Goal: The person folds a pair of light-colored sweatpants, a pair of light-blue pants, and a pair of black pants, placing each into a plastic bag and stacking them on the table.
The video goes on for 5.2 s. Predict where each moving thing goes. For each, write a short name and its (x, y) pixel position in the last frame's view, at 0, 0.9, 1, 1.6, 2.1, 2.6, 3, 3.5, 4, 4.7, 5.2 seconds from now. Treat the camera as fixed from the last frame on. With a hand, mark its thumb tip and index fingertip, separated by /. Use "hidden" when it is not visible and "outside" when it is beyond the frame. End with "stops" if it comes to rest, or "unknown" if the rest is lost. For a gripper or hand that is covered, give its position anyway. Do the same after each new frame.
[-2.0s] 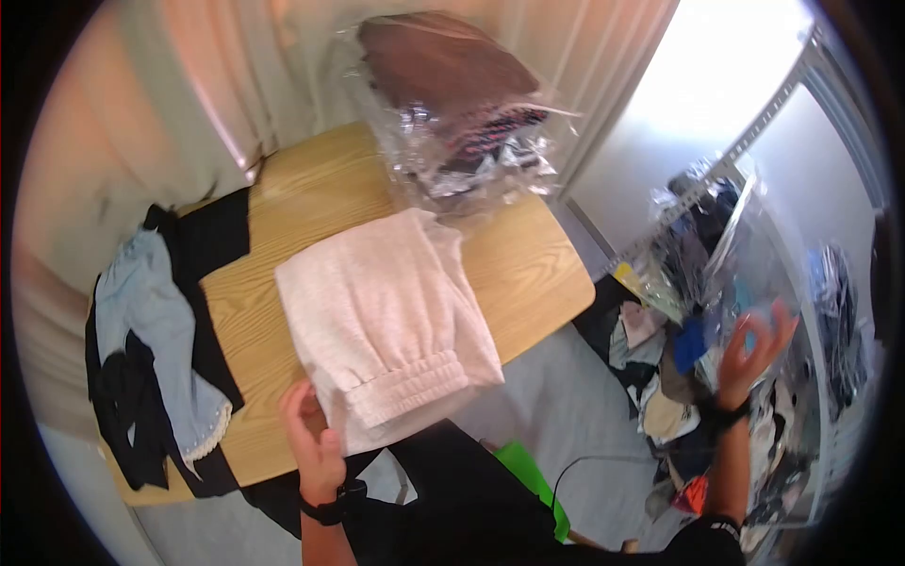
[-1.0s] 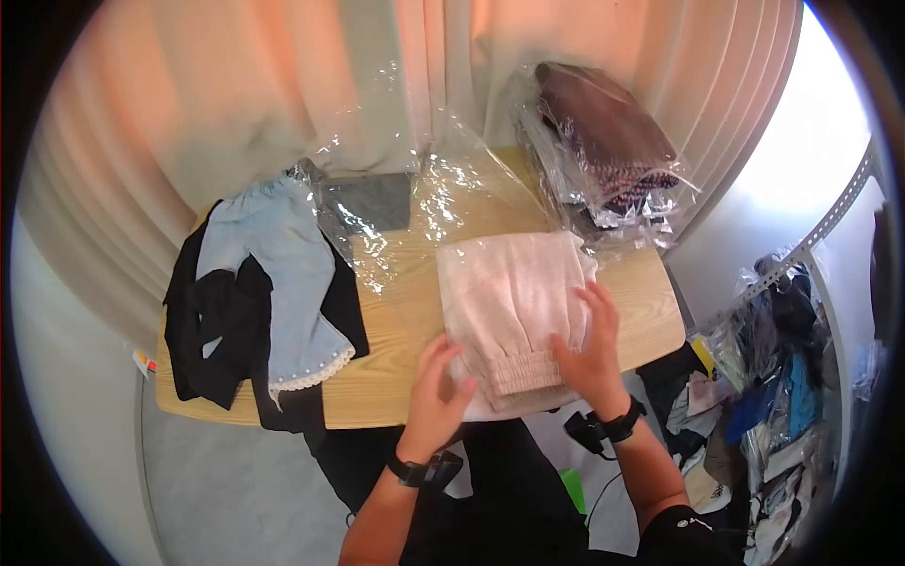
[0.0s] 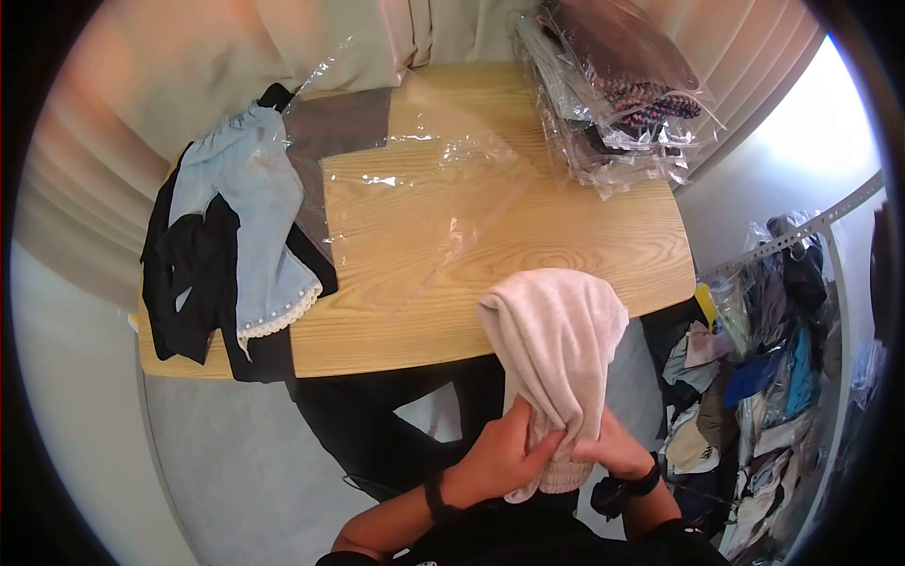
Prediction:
light cream sweatpants: (554, 361) (574, 388) (574, 389) (536, 418) (513, 391) (495, 423) (524, 375) (538, 276) (489, 301) (498, 300) (467, 249)
clear plastic bag: (410, 191) (438, 211) (458, 230) (480, 273) (527, 273) (494, 258) (526, 272) (590, 266) (482, 256) (487, 263) (470, 262)
left hand: (554, 431)/(535, 378) (446, 334)/(436, 300) (447, 340)/(438, 306) (434, 334)/(434, 320) (456, 359)/(462, 330) (447, 314)/(447, 295) (456, 379)/(470, 356) (526, 419)/(551, 397) (442, 405)/(444, 391) (452, 367)/(463, 342) (467, 366)/(488, 383)
right hand: (578, 433)/(563, 374) (566, 434)/(581, 381) (568, 437)/(583, 382) (555, 473)/(546, 413) (544, 448)/(545, 389) (544, 465)/(540, 417) (548, 437)/(562, 394) (539, 346)/(592, 275) (548, 398)/(596, 352) (564, 384)/(534, 360) (510, 306)/(495, 287)

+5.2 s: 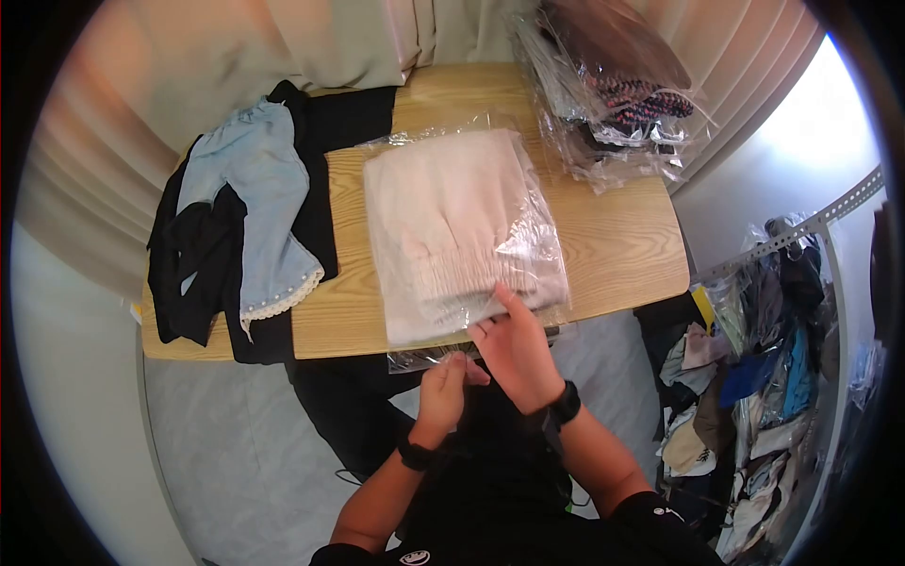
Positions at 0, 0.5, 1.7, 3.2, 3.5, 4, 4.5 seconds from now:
light cream sweatpants: (460, 231) (457, 228) (609, 12) (653, 55) stops
clear plastic bag: (460, 238) (472, 252) (611, 22) (650, 61) stops
light-blue pants with lace cuffs: (266, 188) (266, 188) (266, 188) (298, 293) (263, 382) (390, 426) (477, 241)
left hand: (461, 351)/(482, 369) (486, 398)/(487, 390) (423, 299)/(418, 285) (354, 458)/(367, 438) outside unknown
right hand: (502, 291)/(489, 273) (514, 251)/(489, 233) (646, 43)/(641, 37) (525, 330)/(531, 296) (397, 354)/(381, 295) (632, 340)/(614, 309) (593, 186)/(603, 152)

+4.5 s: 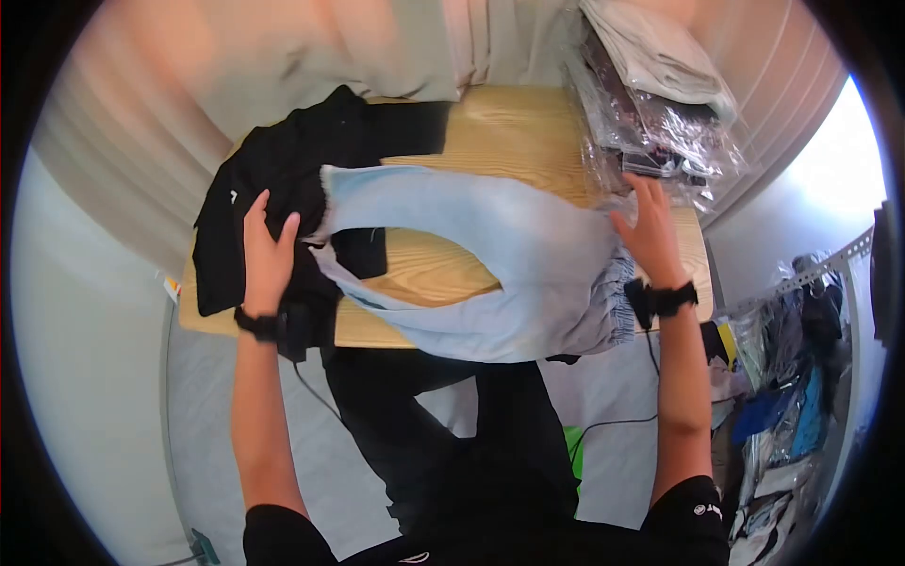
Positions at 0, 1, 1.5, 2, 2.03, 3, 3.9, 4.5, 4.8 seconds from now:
light-blue pants with lace cuffs: (516, 255) (511, 288) (553, 293) (579, 296) (579, 297) (548, 265) (555, 268) (564, 270) (618, 297)
left hand: (288, 219)/(272, 199) (384, 366)/(352, 342) (379, 407)/(400, 374) (332, 361)/(349, 357) (328, 344)/(344, 339) (391, 204)/(383, 188) (412, 198)/(395, 191) (410, 197)/(394, 182) (456, 302)/(449, 260)
right hand: (626, 212)/(637, 181) (652, 347)/(647, 329) (699, 349)/(702, 325) (720, 348)/(723, 334) (721, 343)/(723, 331) (701, 275)/(708, 265) (708, 293)/(714, 295) (708, 330)/(705, 326) (773, 306)/(771, 299)

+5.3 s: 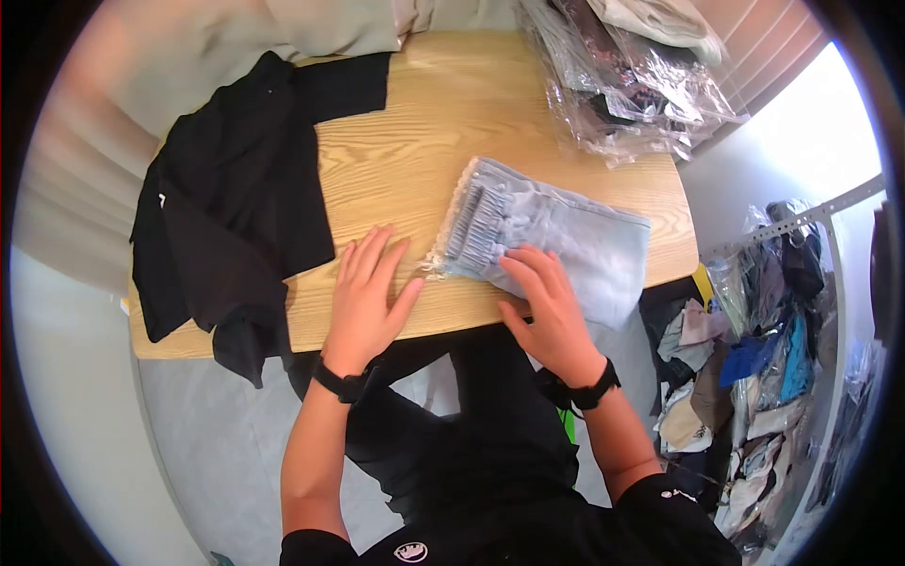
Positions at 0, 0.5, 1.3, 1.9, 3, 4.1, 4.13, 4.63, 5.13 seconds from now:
light-blue pants with lace cuffs: (549, 241) (544, 242) (544, 230) (544, 230) (544, 230) (554, 230) (557, 232) (566, 300) (578, 362)
clear plastic bag: hidden hidden hidden (863, 336) (466, 224) (362, 145) stops
left hand: (422, 279)/(410, 242) (493, 308)/(503, 255) (463, 290)/(457, 249) (475, 292)/(464, 250) (408, 350)/(384, 317) (505, 316)/(513, 264) (510, 320)/(520, 268) (517, 372)/(552, 352) (588, 462)/(627, 422)
right hand: (517, 301)/(514, 265) (611, 318)/(603, 305) (847, 298)/(853, 298) (865, 318)/(869, 318) (474, 404)/(464, 401) (587, 272)/(570, 262) (589, 272)/(571, 261) (587, 326)/(551, 313) unknown

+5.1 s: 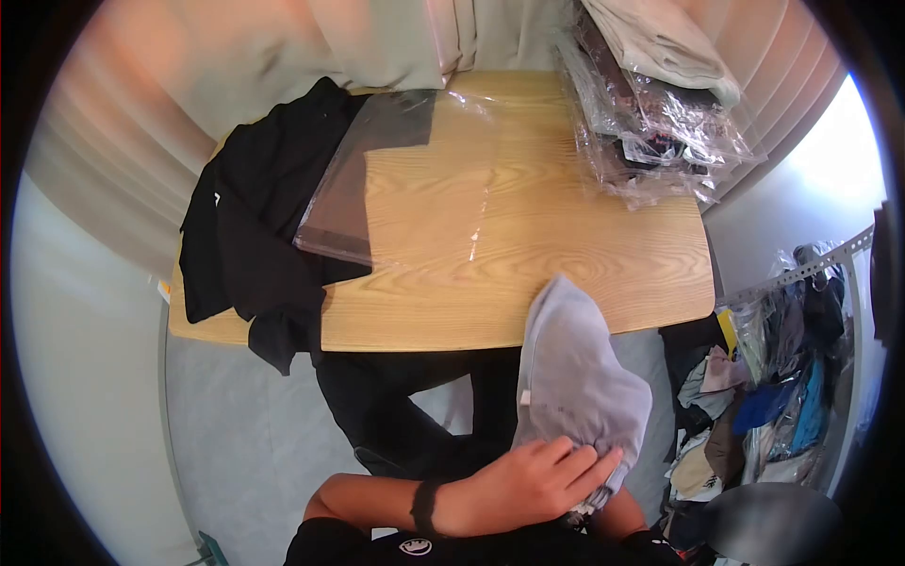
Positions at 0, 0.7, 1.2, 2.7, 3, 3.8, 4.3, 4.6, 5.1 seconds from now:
light-blue pants with lace cuffs: (580, 389) hidden hidden hidden hidden hidden hidden (523, 341) (510, 349)
clear plastic bag: (403, 177) (405, 180) (439, 192) (495, 233) (502, 245) (518, 271) (498, 260) stops
left hand: (570, 480)/(610, 445) (449, 304)/(452, 269) (445, 313)/(452, 283) (475, 321)/(483, 303) (481, 332)/(500, 311) (494, 472)/(514, 454) (482, 537)/(521, 520) (495, 531)/(526, 520) (508, 455)/(521, 441)

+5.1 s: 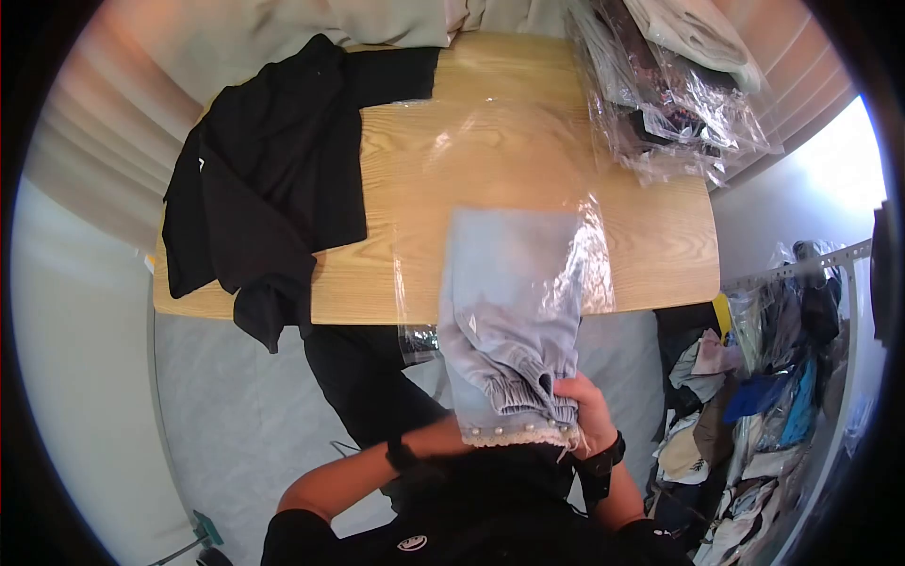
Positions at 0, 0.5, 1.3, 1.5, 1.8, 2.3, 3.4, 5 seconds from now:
light-blue pants with lace cuffs: (512, 323) (503, 282) (473, 275) (471, 245) (467, 253) (469, 250) (454, 219) (664, 25)
clear plastic bag: (502, 233) (495, 236) (471, 230) (467, 231) (465, 229) (462, 226) (464, 223) (642, 75)
left hand: (511, 436)/(523, 421) (490, 351)/(498, 334) (447, 351)/(464, 340) (450, 349)/(480, 356) (431, 342)/(455, 359) (410, 335)/(384, 315) (431, 348)/(424, 327) (493, 333)/(503, 321)
right hand: (554, 382)/(532, 354) (532, 328)/(522, 291) (509, 331)/(491, 299) (509, 288)/(490, 265) (485, 301)/(488, 262) (489, 303)/(537, 242) (465, 316)/(456, 262) (767, 67)/(751, 32)

